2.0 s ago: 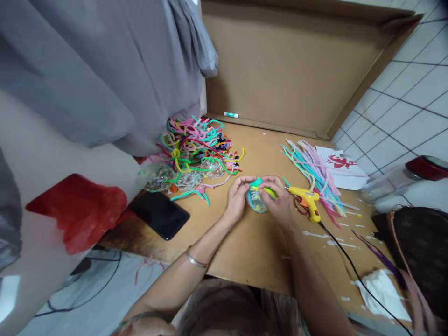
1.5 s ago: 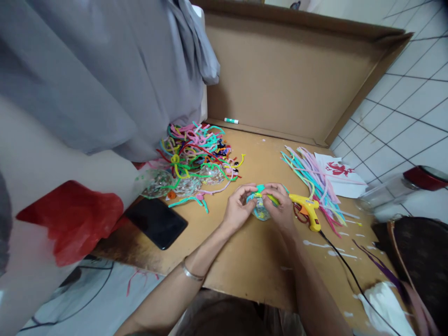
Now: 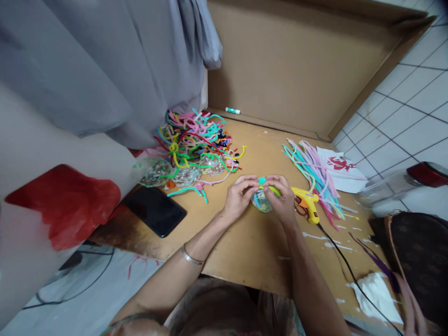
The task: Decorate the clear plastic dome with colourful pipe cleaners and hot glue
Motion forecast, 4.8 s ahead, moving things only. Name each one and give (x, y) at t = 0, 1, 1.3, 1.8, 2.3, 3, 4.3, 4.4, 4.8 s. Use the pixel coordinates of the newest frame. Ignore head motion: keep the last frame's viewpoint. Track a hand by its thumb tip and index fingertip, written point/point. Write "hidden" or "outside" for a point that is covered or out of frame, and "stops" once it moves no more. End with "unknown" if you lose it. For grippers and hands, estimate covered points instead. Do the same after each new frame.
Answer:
left hand: (259, 187)/(261, 187) (258, 188)/(255, 188) (259, 189)/(252, 188) (256, 179)/(256, 179) (258, 182)/(257, 178) (248, 179)/(245, 173) (253, 183)/(253, 172) (254, 184)/(254, 173) (256, 184)/(259, 178)
right hand: (265, 187)/(263, 188) (262, 187)/(261, 187) (263, 187)/(261, 183) (261, 187)/(258, 182) (265, 186)/(265, 176) (290, 183)/(287, 177) (271, 191)/(269, 186) (273, 190)/(269, 187) (275, 186)/(269, 190)

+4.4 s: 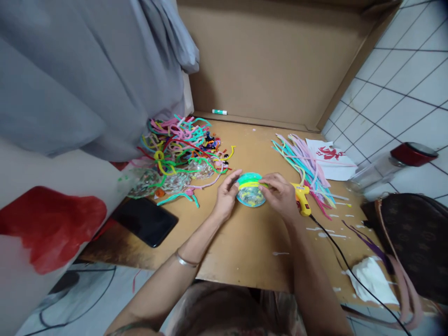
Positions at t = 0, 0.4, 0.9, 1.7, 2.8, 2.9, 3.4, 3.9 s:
left hand: (242, 183)/(241, 172) (243, 183)/(246, 177) (244, 185)/(253, 188) stops
right hand: (260, 187)/(257, 185) (262, 183)/(257, 187) (263, 182)/(259, 187) (265, 184)/(264, 181) (260, 183)/(256, 183) (259, 183)/(258, 183) (258, 182)/(265, 178) (259, 182)/(265, 178)

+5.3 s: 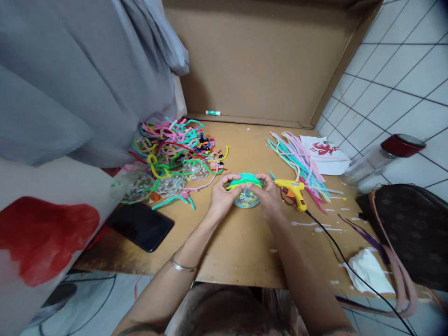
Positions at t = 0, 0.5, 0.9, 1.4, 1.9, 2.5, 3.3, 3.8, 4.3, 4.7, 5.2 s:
yellow pipe cleaner: (246, 186) (247, 186) (244, 185) (243, 187) (244, 186) (244, 187) (246, 184) (249, 181) (252, 179) (249, 180) (245, 182)
left hand: (245, 185)/(239, 180) (242, 186)/(237, 181) (242, 186)/(236, 180) (245, 187)/(237, 180) (243, 187)/(235, 187) (244, 190)/(241, 189) (241, 181)/(239, 186) (257, 177)/(257, 182) (240, 165)/(250, 166) (243, 186)/(252, 174) (243, 187)/(244, 183)
right hand: (248, 184)/(257, 178) (259, 176)/(257, 178) (251, 182)/(255, 178) (247, 187)/(255, 179) (249, 186)/(257, 179) (251, 185)/(258, 179) (251, 183)/(258, 178) (250, 182)/(257, 177) (253, 183)/(259, 176) (249, 183)/(252, 171) (245, 184)/(241, 171)

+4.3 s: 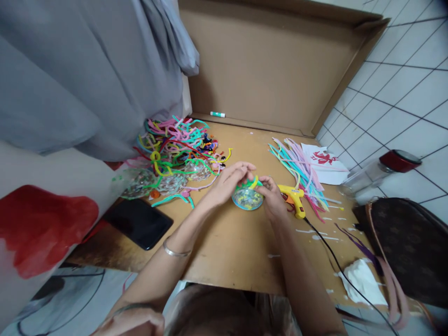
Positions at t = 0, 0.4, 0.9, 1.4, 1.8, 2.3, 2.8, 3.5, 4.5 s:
yellow pipe cleaner: (254, 183) (251, 183) (247, 186) (247, 184) (243, 179) (246, 176) (244, 174) stops
yellow hot glue gun: (295, 197) (295, 197) (295, 197) (295, 197) (295, 197) (295, 197) (297, 195) (299, 183) (275, 183)
left hand: (245, 169)/(253, 170) (245, 190)/(255, 178) (245, 191)/(247, 186) (246, 188)/(245, 189) (245, 186)/(245, 189) (248, 183)/(244, 187) (246, 179)/(242, 184) (244, 173)/(237, 185) (246, 176)/(241, 186)
right hand: (254, 187)/(261, 181) (251, 186)/(255, 175) (247, 188)/(244, 174) (244, 186)/(243, 175) (248, 185)/(244, 171) (240, 208)/(253, 189) (279, 192)/(286, 192) (290, 188)/(307, 188) (277, 190)/(282, 187)

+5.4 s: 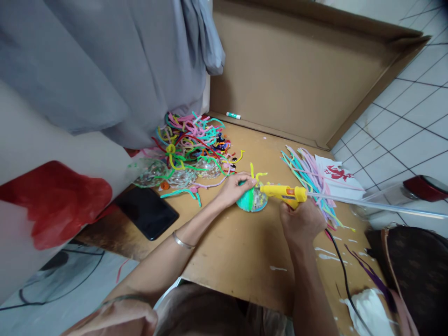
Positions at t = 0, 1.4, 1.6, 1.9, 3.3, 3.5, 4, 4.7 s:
yellow pipe cleaner: (255, 177) (255, 177) (255, 177) (255, 177) (264, 195) (265, 196) (262, 199) (260, 202)
yellow hot glue gun: (288, 194) (290, 195) (288, 194) (298, 195) (318, 235) stops
left hand: (259, 181)/(254, 190) (260, 182)/(252, 191) (259, 182)/(252, 192) (260, 181)/(250, 192) (264, 209)/(264, 200) (264, 214)/(264, 198) (263, 211)/(265, 200) (265, 210)/(264, 204)
right hand: (289, 202)/(293, 200) (291, 203)/(295, 205) (290, 202)/(294, 204) (291, 200)/(297, 204) (261, 203)/(260, 182) (262, 203)/(262, 183) (265, 203)/(266, 187) (265, 203)/(266, 194)

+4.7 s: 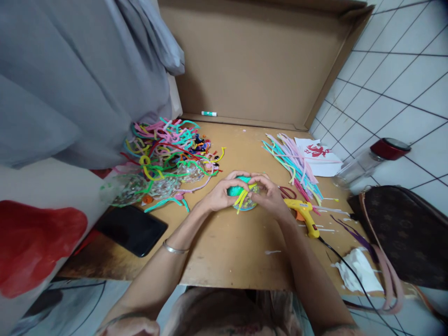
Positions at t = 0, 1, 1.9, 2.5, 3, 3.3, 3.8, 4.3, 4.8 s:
yellow pipe cleaner: (244, 194) (242, 196) (241, 190) (241, 186) (245, 186) stops
left hand: (249, 201)/(248, 195) (250, 204)/(249, 194) (241, 191)/(240, 190) (238, 189)/(238, 190) (235, 187)/(234, 189) (233, 187)/(233, 189) (235, 187)/(234, 189) (240, 189)/(240, 190) (243, 189)/(243, 190)
right hand: (249, 194)/(249, 185) (251, 187)/(250, 186) (252, 186)/(252, 187) (252, 186)/(252, 187) (263, 177)/(254, 181) (262, 185)/(259, 181) (256, 189)/(257, 183) (251, 183)/(260, 182) (251, 185)/(261, 182)

